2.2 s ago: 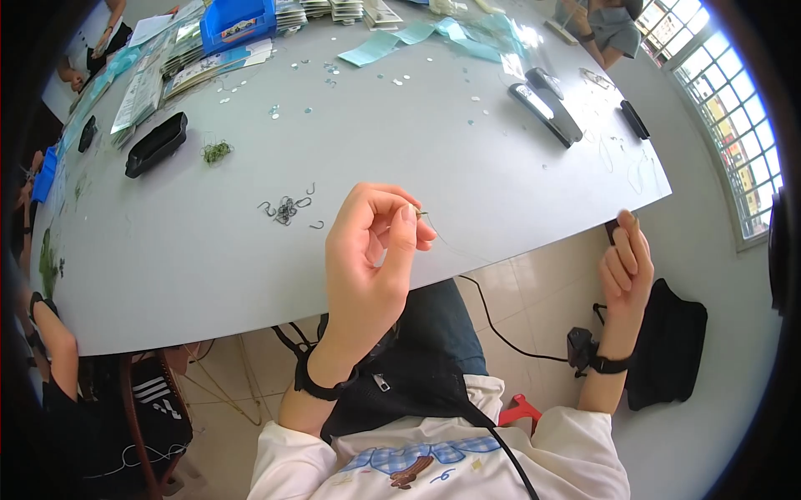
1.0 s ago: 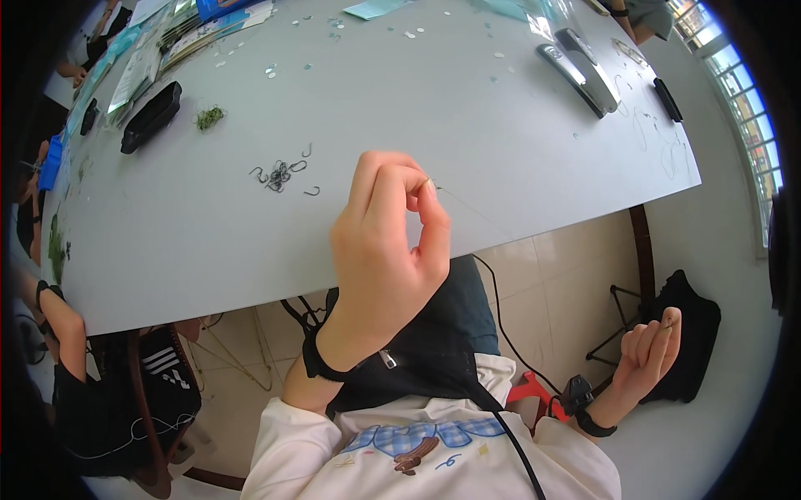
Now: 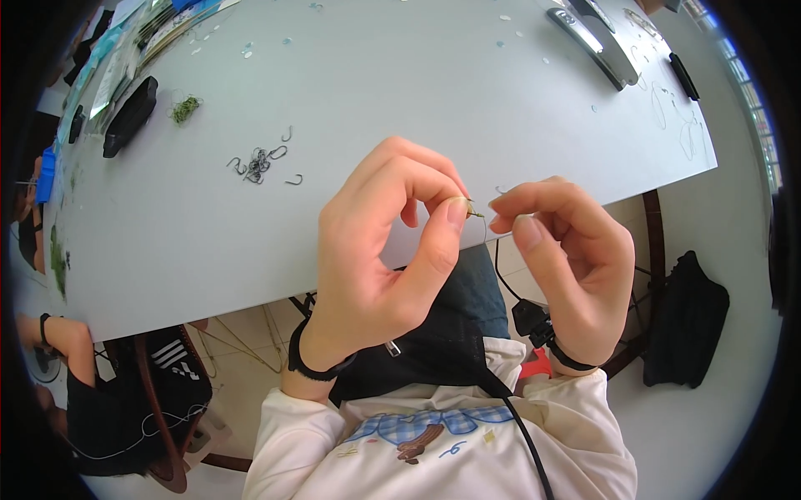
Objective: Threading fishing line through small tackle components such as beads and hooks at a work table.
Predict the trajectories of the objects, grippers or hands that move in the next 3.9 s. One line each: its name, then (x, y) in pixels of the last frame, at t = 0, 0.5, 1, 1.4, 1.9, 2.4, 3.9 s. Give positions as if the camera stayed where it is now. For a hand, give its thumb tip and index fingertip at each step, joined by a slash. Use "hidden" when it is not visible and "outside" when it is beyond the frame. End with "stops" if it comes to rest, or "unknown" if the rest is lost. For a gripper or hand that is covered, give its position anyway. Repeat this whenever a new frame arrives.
left hand: (445, 205)/(444, 210) (448, 209)/(450, 207) (449, 210)/(451, 208) (453, 212)/(453, 212) (453, 215)/(452, 215) (451, 213)/(450, 214) (426, 208)/(430, 201)
right hand: (528, 226)/(514, 212) (496, 228)/(497, 222) (494, 225)/(494, 226) (493, 227)/(496, 229) (491, 230)/(492, 228) (490, 230)/(492, 228) (472, 272)/(478, 266)

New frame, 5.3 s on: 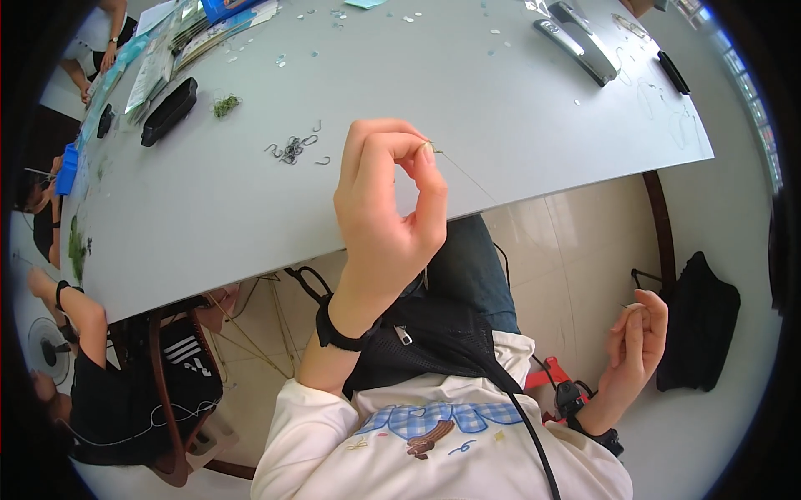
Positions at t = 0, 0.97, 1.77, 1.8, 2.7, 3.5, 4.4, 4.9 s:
fishing line rig with tied hooks: (439, 154) (416, 145) (447, 99) (449, 98) (440, 136) (565, 63) outside outside
left hand: (421, 153)/(422, 156) (403, 140)/(404, 146) (399, 146)/(410, 135) (398, 137)/(409, 127) (406, 95)/(414, 73) (303, 161)/(323, 118) (394, 201)/(401, 202) (397, 201)/(403, 201)
right hand: (637, 313)/(638, 293) (435, 159)/(436, 170) (480, 59)/(469, 80) (481, 64)/(473, 87) (469, 131)/(454, 114) (595, 57)/(575, 70) unknown

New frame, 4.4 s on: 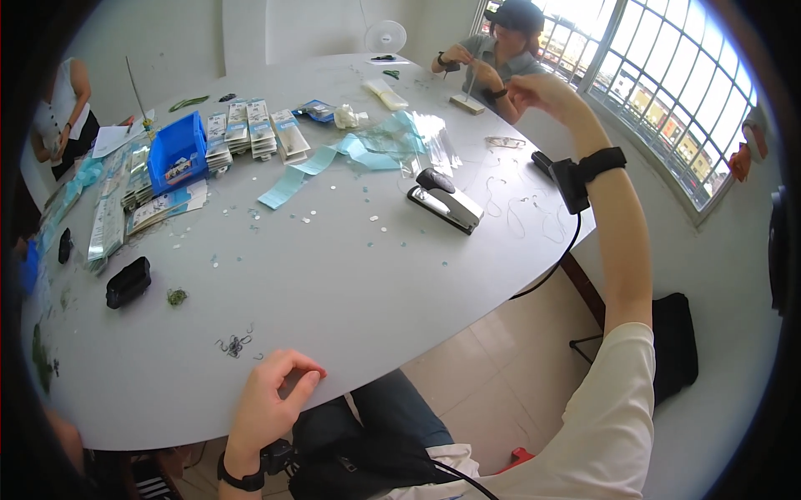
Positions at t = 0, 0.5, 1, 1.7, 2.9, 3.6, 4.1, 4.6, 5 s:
fishing line rig with tied hooks: (507, 106) (501, 109) (492, 120) (486, 145) hidden hidden hidden hidden hidden
left hand: (311, 378)/(316, 377) (312, 378)/(317, 377) (312, 379)/(314, 378) (314, 378)/(316, 377) (314, 378)/(313, 377) (317, 372)/(317, 371) (315, 397)/(311, 392) (268, 403)/(258, 410) (275, 412)/(264, 417)
right hand: (510, 88)/(509, 86) (505, 87)/(505, 92) (495, 97)/(495, 108) (482, 131)/(485, 129) (458, 181)/(456, 167) (460, 205)/(461, 194) (361, 292)/(349, 251) (400, 136)/(404, 129) (386, 150)/(390, 143)

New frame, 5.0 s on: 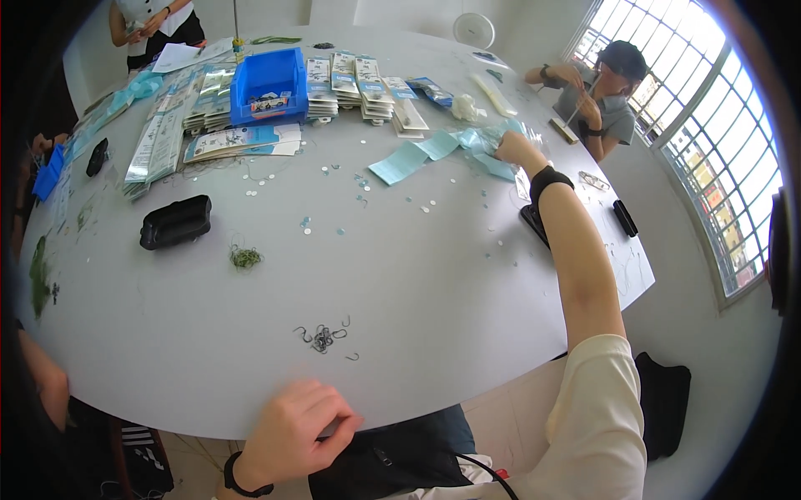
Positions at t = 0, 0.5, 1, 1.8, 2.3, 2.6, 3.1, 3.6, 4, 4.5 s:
thin strand of fishing line: hidden (523, 116) (559, 72) (602, 53) (600, 41) (598, 34) (594, 18) (555, 273) (481, 444) (462, 437)
left hand: (353, 417)/(340, 422) (355, 417)/(344, 421) (355, 411)/(343, 417) (350, 411)/(340, 416) (351, 406)/(338, 412) (354, 409)/(342, 415) (350, 408)/(337, 414) (425, 456)/(444, 415) (386, 417)/(403, 447) (410, 409)/(417, 438)
right hand: (494, 152)/(496, 145) (526, 119)/(527, 113) (576, 59)/(574, 51) (601, 37)/(598, 31) (576, 68)/(568, 65) (627, 14)/(621, 7) (611, 2)/outside (603, 281)/(577, 273) (520, 414)/(502, 424) (508, 422)/(494, 427)

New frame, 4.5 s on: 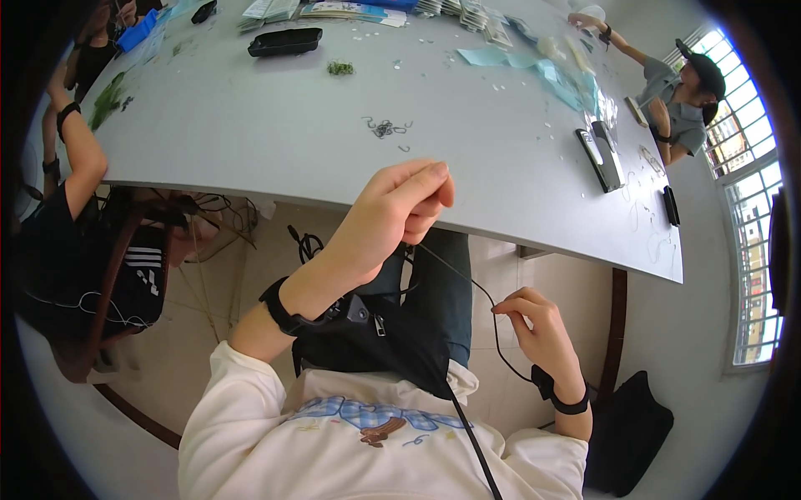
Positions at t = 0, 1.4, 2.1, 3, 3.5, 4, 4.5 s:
thin strand of fishing line: (473, 275) (460, 194) (438, 169) (406, 166) stops
left hand: (443, 164)/(438, 207) (441, 219)/(455, 188) (429, 177)/(430, 182) (397, 169)/(393, 175) (394, 178)/(388, 184) stops
right hand: (516, 311)/(502, 309) (459, 210)/(451, 212) (458, 196)/(459, 188) (428, 127)/(442, 132) (434, 125)/(438, 126) (427, 127)/(432, 124) (434, 126)/(435, 123)

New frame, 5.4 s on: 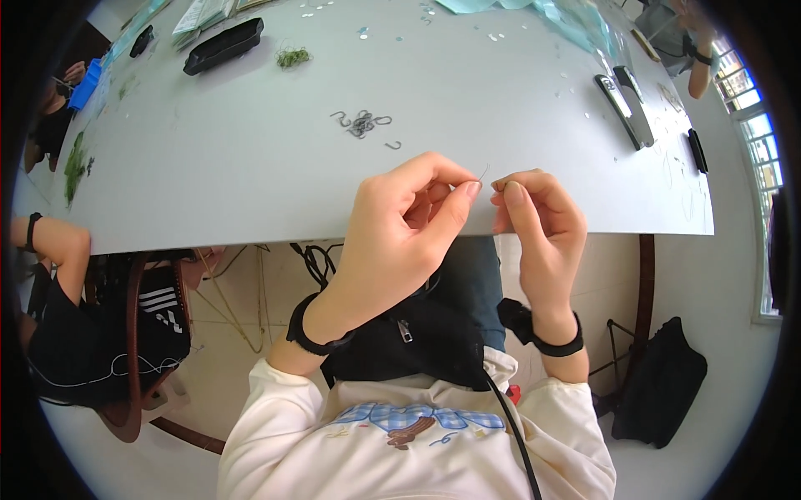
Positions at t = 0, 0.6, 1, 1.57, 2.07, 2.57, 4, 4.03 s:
thin strand of fishing line: (483, 176) (514, 162) (505, 170) (502, 174) (510, 174) (508, 173) (496, 176) (497, 175)
small dark fishing hook: (497, 186) (519, 163) (514, 169) (510, 171) (512, 172) (508, 175) (496, 171) (496, 170)
left hand: (468, 191)/(468, 196) (488, 174)/(494, 164) (487, 176)/(490, 170) (483, 179)/(487, 177) (486, 189)/(488, 176) (483, 185)/(491, 172) (471, 177)/(477, 174) (472, 177)/(479, 174)
right hand: (505, 197)/(499, 192) (513, 180)/(509, 178) (500, 183)/(501, 182) (498, 192)/(500, 183) (503, 194)/(490, 186) (502, 199)/(494, 189) (498, 191)/(506, 172) (500, 189)/(508, 171)

